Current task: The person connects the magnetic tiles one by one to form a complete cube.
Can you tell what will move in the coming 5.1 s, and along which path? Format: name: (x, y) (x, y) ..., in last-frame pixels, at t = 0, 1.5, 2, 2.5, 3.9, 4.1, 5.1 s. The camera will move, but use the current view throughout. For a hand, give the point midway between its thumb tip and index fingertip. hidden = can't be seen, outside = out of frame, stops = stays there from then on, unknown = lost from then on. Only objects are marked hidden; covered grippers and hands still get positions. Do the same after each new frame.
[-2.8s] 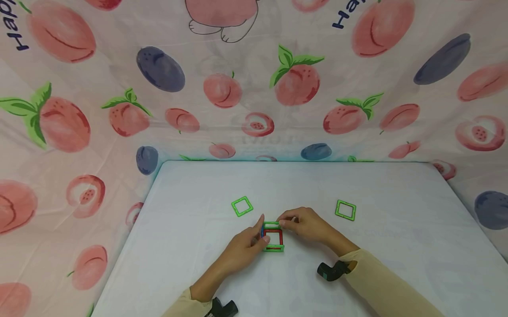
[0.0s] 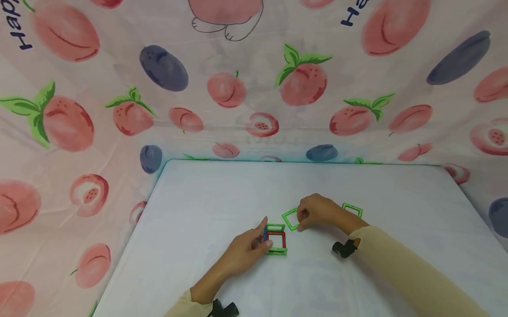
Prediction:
green square magnetic tile: (293, 219) (299, 237) (290, 239) stops
right hand: (300, 227) (299, 238) (290, 237) (288, 229) (286, 234) (286, 234) (293, 229)

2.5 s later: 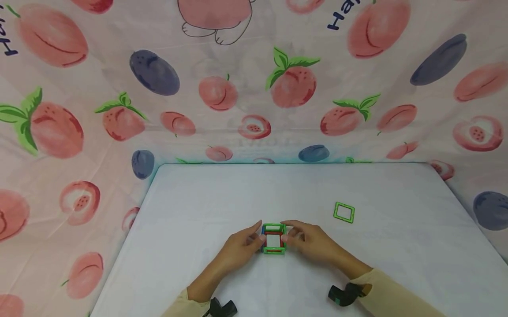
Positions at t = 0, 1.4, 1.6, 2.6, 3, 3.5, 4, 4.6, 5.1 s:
right hand: (282, 229) (281, 234) (281, 234) (287, 229) (317, 214) (352, 203) (352, 209) (352, 212) (342, 211)

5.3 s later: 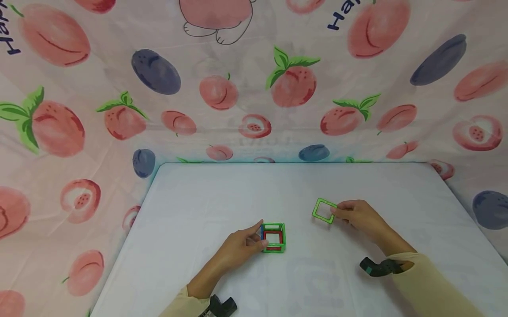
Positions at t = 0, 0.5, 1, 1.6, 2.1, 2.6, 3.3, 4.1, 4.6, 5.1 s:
green square magnetic tile: (325, 210) (295, 223) (280, 229) (274, 232) stops
right hand: (332, 211) (304, 223) (288, 228) (282, 231) (283, 230) (285, 227) (283, 233) (277, 223) (276, 223) (281, 224)

